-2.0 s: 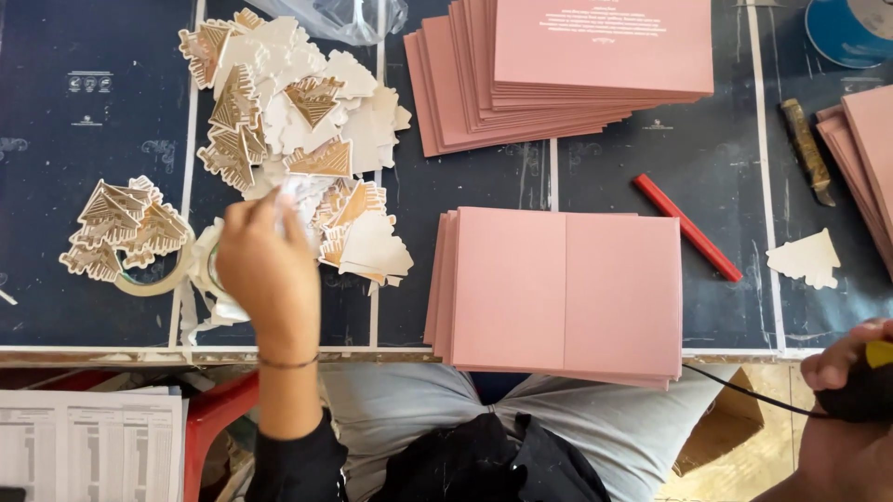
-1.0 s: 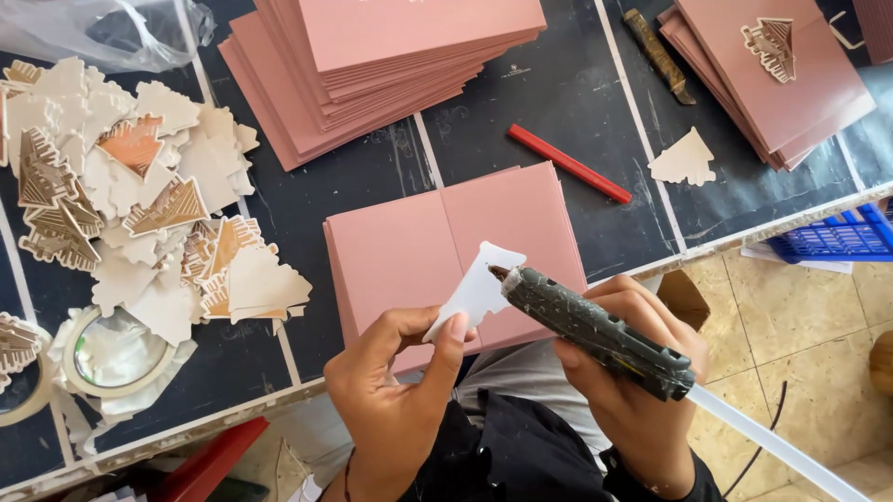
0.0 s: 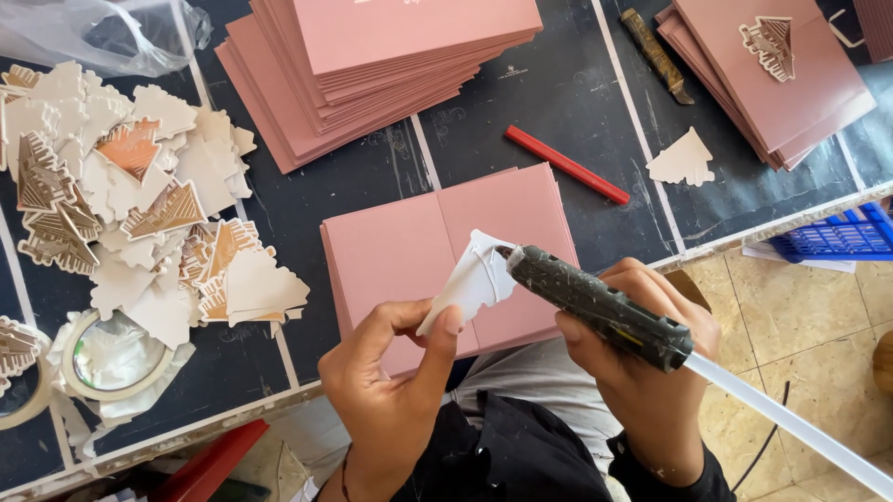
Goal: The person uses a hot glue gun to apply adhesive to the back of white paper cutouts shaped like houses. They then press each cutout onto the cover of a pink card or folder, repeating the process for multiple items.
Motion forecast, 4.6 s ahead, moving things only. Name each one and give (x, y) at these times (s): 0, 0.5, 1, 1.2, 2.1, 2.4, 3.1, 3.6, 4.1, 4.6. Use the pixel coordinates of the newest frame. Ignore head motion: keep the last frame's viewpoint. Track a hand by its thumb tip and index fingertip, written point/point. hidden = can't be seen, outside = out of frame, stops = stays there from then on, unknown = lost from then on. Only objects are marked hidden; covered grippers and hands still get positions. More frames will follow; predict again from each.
black hot glue gun: (600, 307) (585, 318) (626, 165) stops
white and gold house cutout: (472, 282) (454, 257) (452, 235) (420, 219) (474, 257) (473, 263) (502, 241) (508, 242) (476, 257) (467, 267)
left hand: (453, 312)/(442, 321) (429, 292)/(425, 302) (416, 265)/(414, 257) (417, 267)/(411, 257) (437, 287)/(430, 283) (449, 293)/(435, 304) (434, 228)/(410, 189) (405, 178)/(406, 200) (432, 283)/(421, 289) (442, 294)/(430, 307)
right hand: (556, 307)/(587, 319) (553, 321)/(582, 331) (625, 203)/(646, 164) (620, 203)/(639, 153) (527, 261)/(526, 269) (519, 271)/(526, 257) (551, 251)/(557, 247) (557, 254)/(557, 247) (523, 268)/(530, 261) (510, 273)/(518, 271)

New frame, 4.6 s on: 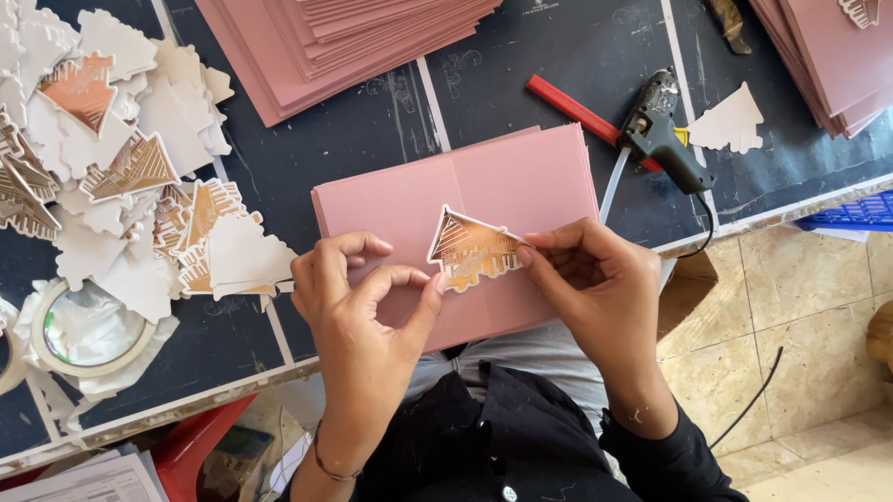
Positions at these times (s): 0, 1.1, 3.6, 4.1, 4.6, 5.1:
black hot glue gun: (663, 132) (663, 132) (820, 138) (809, 204) (798, 275) (800, 286)
white and gold house cutout: (474, 250) (469, 256) (472, 275) hidden hidden hidden
white and gold house cutout: (133, 169) (133, 169) (133, 169) (133, 169) (149, 161) (271, 265)
pink folded card: hidden hidden outside (457, 269) (458, 260) (458, 260)
left hand: (443, 274)/(429, 288) (442, 278)/(427, 302) outside (420, 367)/(369, 296) (178, 194)/(108, 161) (173, 306)/(170, 294)
right hand: (521, 251)/(531, 249) (517, 259)/(526, 263) (787, 179)/(815, 155) unknown

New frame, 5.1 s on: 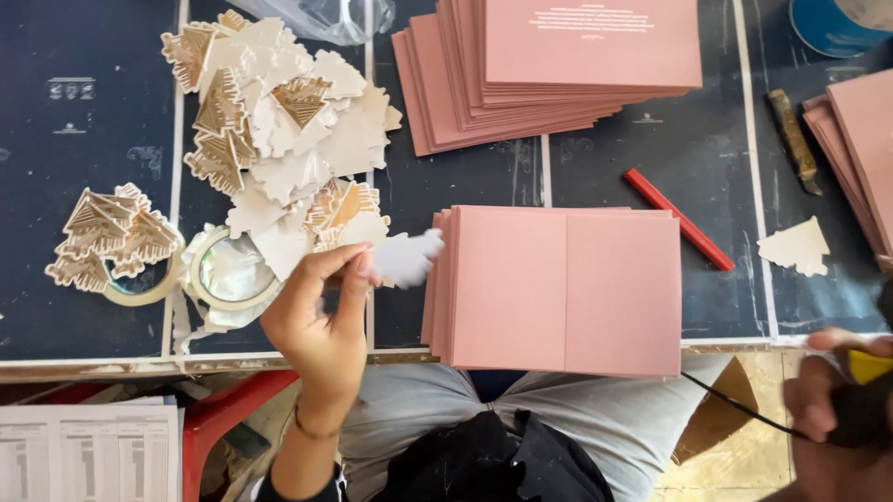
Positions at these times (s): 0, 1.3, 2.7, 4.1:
black hot glue gun: (865, 390) (699, 375) (694, 354) (759, 242)
white and gold house cutout: (405, 259) (566, 315) (569, 297) (572, 257)
left hand: (368, 259)/(367, 251) (577, 326)/(567, 303) (576, 308)/(566, 281) (570, 283)/(552, 279)
right hand: (890, 392)/(850, 345) (681, 389)/(652, 384) (675, 359)/(692, 381) (605, 325)/(637, 287)

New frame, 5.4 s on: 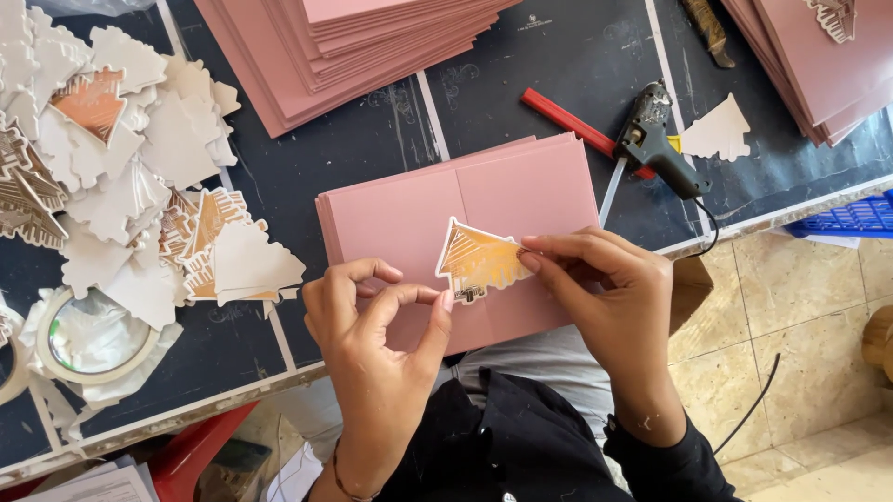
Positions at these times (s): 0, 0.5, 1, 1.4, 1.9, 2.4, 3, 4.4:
white and gold house cutout: (483, 261) (527, 231) (532, 224) (546, 219) (492, 245) (478, 267) (476, 270) (470, 269)
left hand: (449, 289)/(441, 299) (448, 190)/(430, 171) (444, 169)/(428, 178) (416, 160)/(416, 191) (431, 292)/(427, 286) (452, 292)/(436, 305) (450, 288)/(436, 305) (450, 298)/(415, 317)
right hand: (523, 258)/(527, 247) (576, 241)/(577, 226) (585, 241)/(581, 223) (597, 237)/(592, 222) (546, 253)/(549, 241) (521, 265)/(525, 261) (519, 262)/(522, 266) (512, 263)/(519, 268)

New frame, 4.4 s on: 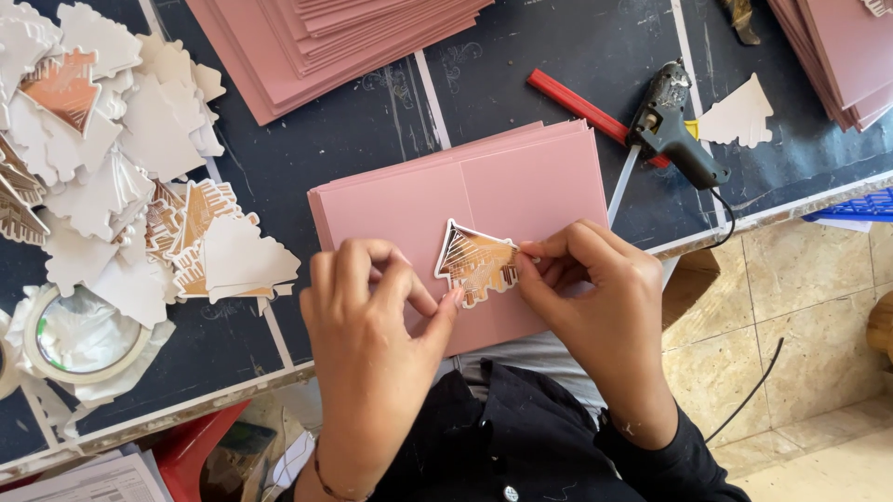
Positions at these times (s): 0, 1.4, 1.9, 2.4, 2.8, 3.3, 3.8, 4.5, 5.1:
black hot glue gun: (674, 127) (684, 126) (681, 122) (739, 120) (801, 218) (799, 264) (796, 252) (786, 247) (793, 262)
white and gold house cutout: hidden hidden hidden hidden hidden (188, 219) (98, 257) (109, 255) (53, 294)
white and gold house cutout: hidden hidden hidden hidden hidden hidden (112, 270) (140, 264) (50, 274)
pink folded card: hidden hidden hidden outside (471, 278) (479, 263) stops
right hand: (522, 257)/(529, 264) (670, 178)/(706, 125) (670, 163)/(705, 112) (727, 156)/(748, 123) (841, 186)/(833, 155) (840, 237)/(812, 191) (836, 265)/(796, 201) (830, 287)/(778, 209) (823, 307)/(736, 254)

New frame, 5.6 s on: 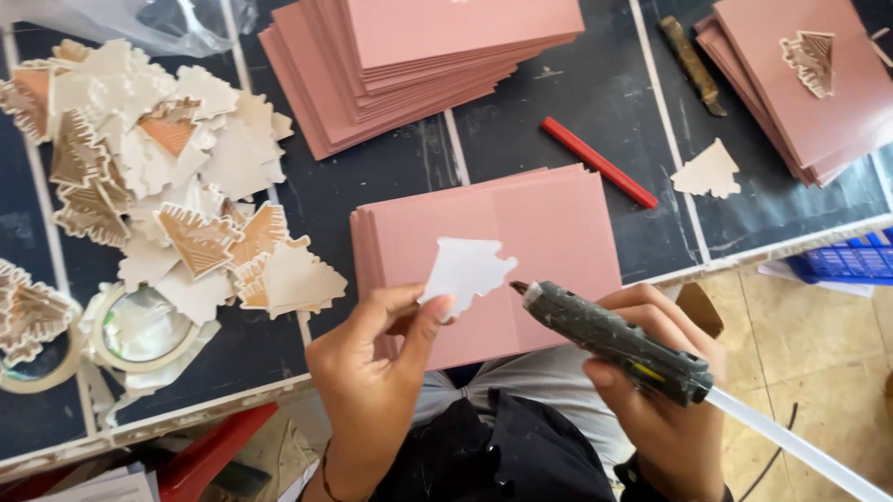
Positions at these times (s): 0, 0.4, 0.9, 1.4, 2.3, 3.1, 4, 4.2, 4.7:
black hot glue gun: (614, 340) (618, 335) (609, 335) (628, 321) (695, 178) (658, 168) stops
white and gold house cutout: (466, 273) (503, 293) (497, 278) (498, 272) (455, 232) (489, 217) (514, 272) stops
left hand: (442, 306)/(430, 292) (480, 313)/(476, 315) (471, 301)/(464, 299) (474, 295)/(463, 297) (428, 256)/(425, 254) (495, 264)/(488, 263) (487, 289)/(475, 298) stops
right hand: (591, 359)/(592, 341) (587, 346)/(596, 338) (574, 340)/(595, 339) (588, 328)/(613, 329) (685, 210)/(704, 182) (503, 279)/(518, 265) (549, 276)/(555, 266) (546, 276)/(552, 267) (544, 274)/(549, 270)

